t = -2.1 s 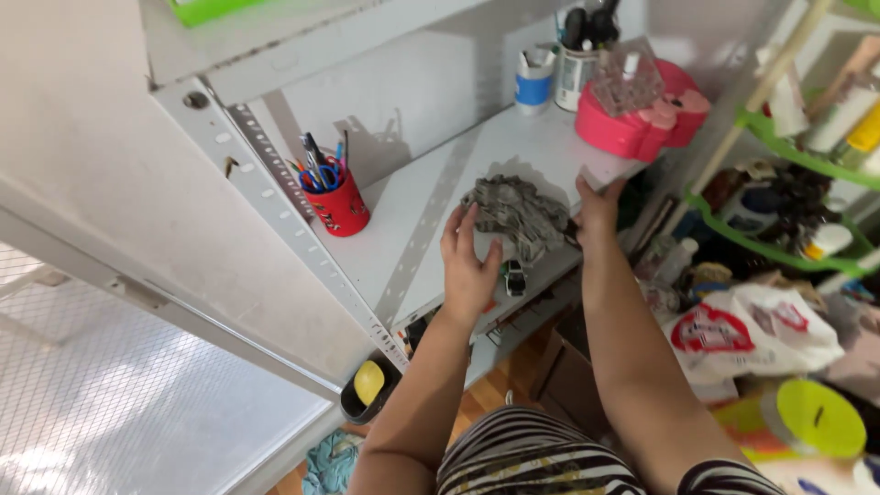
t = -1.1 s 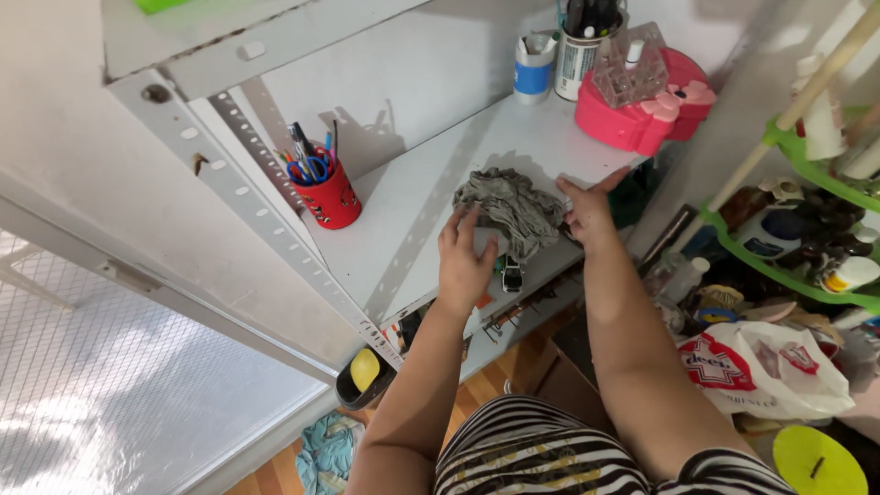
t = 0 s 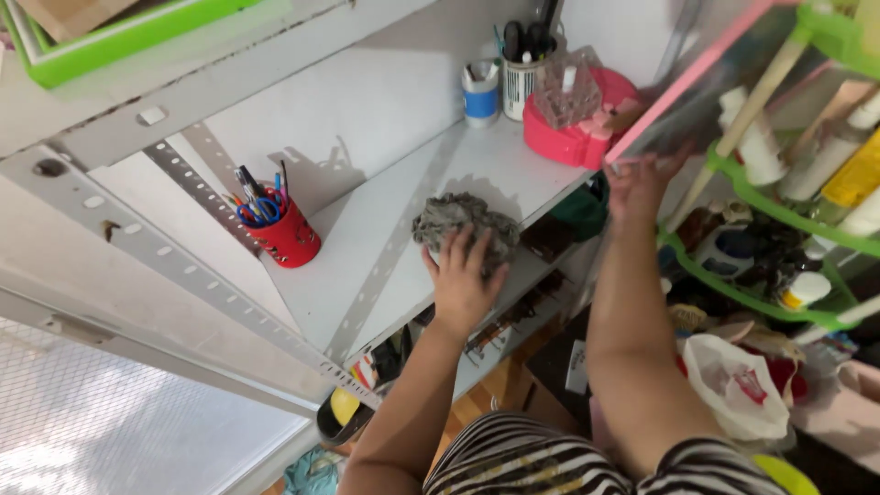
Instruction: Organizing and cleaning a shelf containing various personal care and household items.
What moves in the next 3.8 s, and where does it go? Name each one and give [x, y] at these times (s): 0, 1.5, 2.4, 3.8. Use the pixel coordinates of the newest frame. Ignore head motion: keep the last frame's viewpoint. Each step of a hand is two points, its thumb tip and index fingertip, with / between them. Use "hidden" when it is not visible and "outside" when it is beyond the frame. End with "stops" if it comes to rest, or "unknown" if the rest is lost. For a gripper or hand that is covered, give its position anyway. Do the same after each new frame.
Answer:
gray cleaning cloth: [463, 227] [494, 206] stops
pink-framed mirror: [701, 85] [695, 278] outside outside
left hand: [503, 263]/[484, 224] [563, 286]/[568, 266] outside outside
right hand: [657, 146]/[692, 137] [653, 356]/[624, 339] outside outside

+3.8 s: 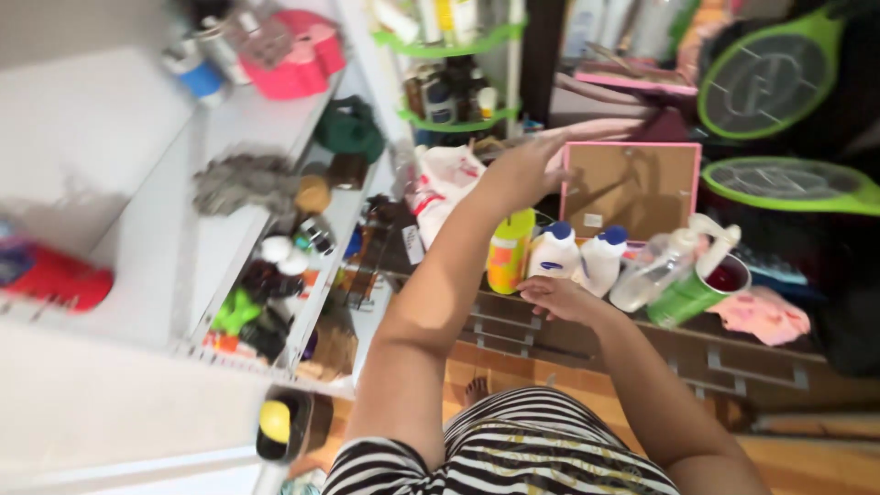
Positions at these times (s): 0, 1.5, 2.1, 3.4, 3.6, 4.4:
gray cleaning cloth: [246, 184] [246, 184] [251, 196] [253, 201] stops
left hand: [570, 179]/[569, 134] [299, 223]/[287, 202] [292, 206]/[282, 188] [300, 205]/[285, 182] stops
right hand: [524, 296]/[516, 291] [330, 142]/[338, 133] [333, 138]/[336, 138] [324, 98]/[341, 76] [320, 101]/[334, 98] [301, 119]/[322, 66]

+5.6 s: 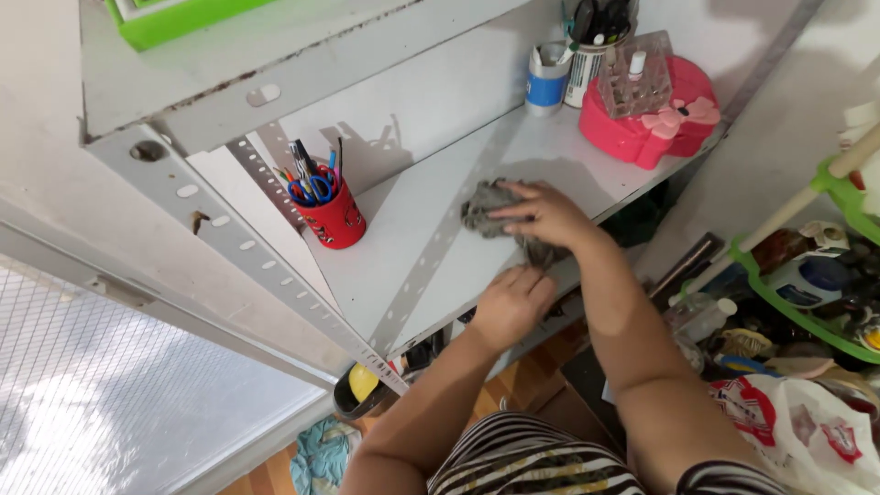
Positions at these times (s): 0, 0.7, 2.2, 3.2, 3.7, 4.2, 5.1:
gray cleaning cloth: [503, 216] [465, 175] [427, 235] [412, 223] [541, 161] [513, 226] [543, 190]
right hand: [507, 232]/[492, 215] [454, 187]/[439, 165] [436, 247]/[418, 231] [418, 232]/[392, 221] [541, 164]/[535, 145] [526, 242]/[504, 228] [597, 113]/[664, 66]

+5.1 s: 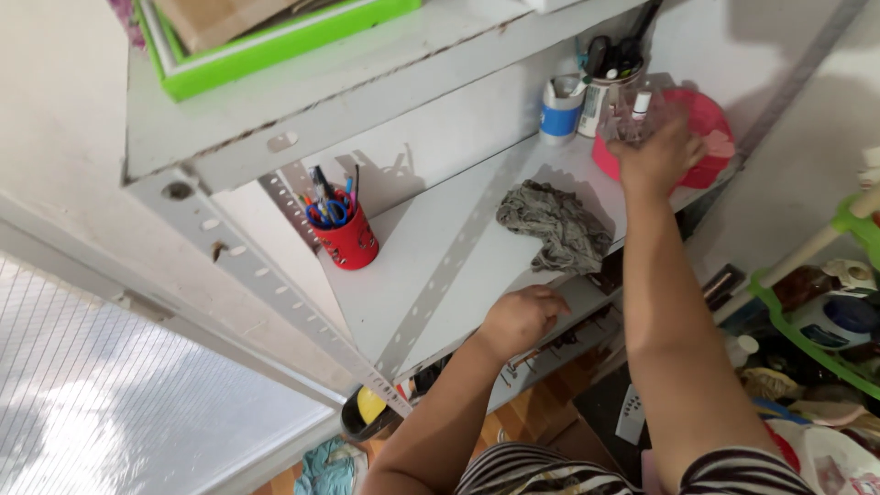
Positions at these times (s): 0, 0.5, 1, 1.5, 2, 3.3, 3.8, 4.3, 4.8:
gray cleaning cloth: [555, 224] [555, 224] [555, 224] [532, 197] [550, 186] stops
clear plastic cosmetics organizer: [633, 115] [431, 220] [403, 244] stops
white can holding combs and tools: [602, 100] [602, 100] [602, 100] [602, 100] [602, 100] [602, 100] [592, 87] [538, 99] [469, 213]
left hand: [550, 319]/[563, 314] [558, 316]/[570, 298] [562, 311]/[574, 299] [546, 309]/[561, 300] [547, 310]/[562, 299] [553, 299]/[567, 290] [557, 293]/[569, 284] [556, 291]/[569, 283] [530, 291]/[534, 275]
right hand: [607, 144]/[675, 101] [438, 246]/[459, 191] [402, 274]/[428, 219] [538, 210]/[526, 186] [537, 161]/[544, 132] [541, 108]/[545, 87] [614, 64]/[613, 68] [550, 98]/[563, 78] [487, 205]/[496, 191]

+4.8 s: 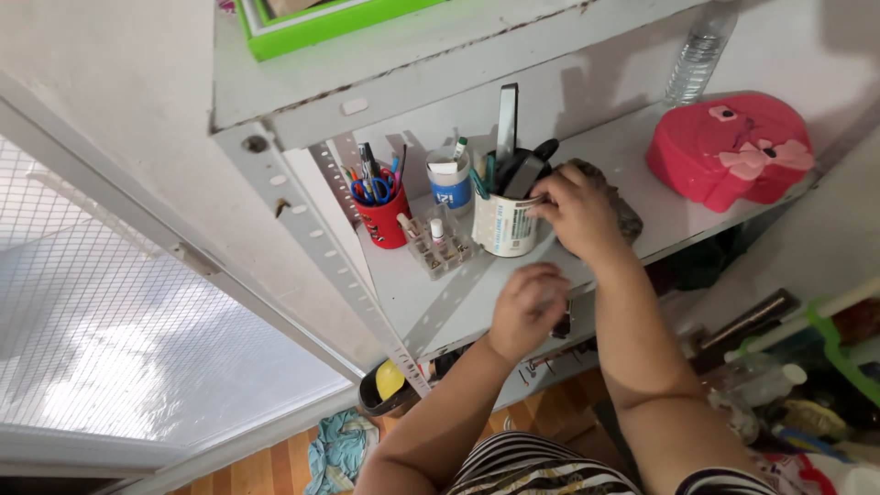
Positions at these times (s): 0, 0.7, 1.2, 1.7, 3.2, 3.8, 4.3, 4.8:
white can holding combs and tools: [507, 217] [455, 256] [462, 238] [504, 183] [502, 196] stops
left hand: [562, 304]/[569, 290] [487, 275]/[398, 247] [493, 257]/[406, 228] [534, 200]/[451, 171] [580, 277]/[604, 256] [585, 282]/[607, 268] [593, 281]/[613, 265] [599, 273]/[619, 258]
right hand: [528, 209]/[539, 195] [498, 180]/[501, 175] [483, 185]/[488, 185] [749, 128]/[763, 129] [754, 131]/[797, 129] [797, 167]/[768, 152] [805, 168]/[778, 151] [800, 237]/[738, 221]

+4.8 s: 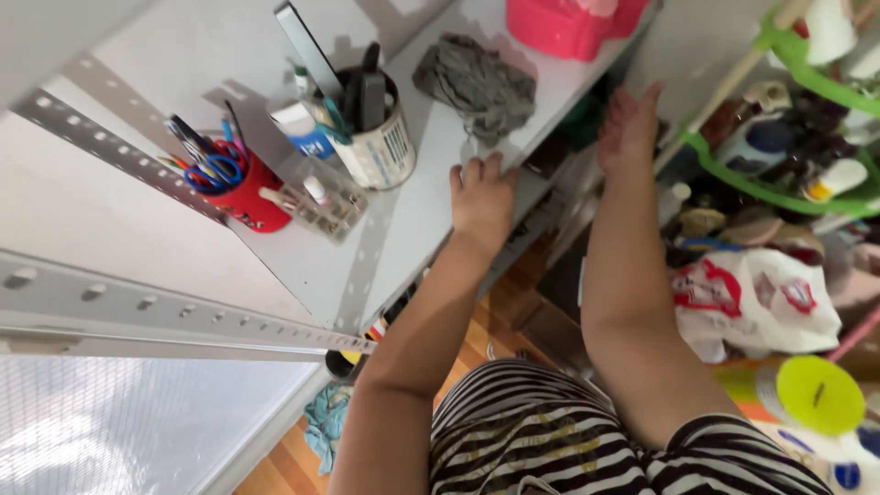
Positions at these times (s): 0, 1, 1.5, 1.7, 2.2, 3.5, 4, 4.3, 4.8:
gray cleaning cloth: [476, 87] [476, 87] [476, 87] [476, 87] [476, 87] [476, 87] [507, 104] [433, 450] outside
pink heart-shaped box with bow: [571, 21] outside [575, 2] [574, 5] [593, 26] [458, 207] [441, 257] [460, 305] [519, 371]
left hand: [501, 193]/[514, 170] [538, 166]/[554, 138] [534, 167]/[547, 144] [532, 168]/[547, 142] [549, 152]/[546, 129] [400, 244]/[406, 217] [397, 285]/[383, 256] [443, 304]/[416, 266] [451, 360]/[433, 313]
right hand: [667, 87]/[613, 90] outside [598, 9]/[651, 21] [609, 4]/[613, 14] [629, 27]/[631, 28] [473, 106]/[477, 81] [556, 95]/[565, 63] [533, 305]/[523, 246] [434, 382]/[414, 364]

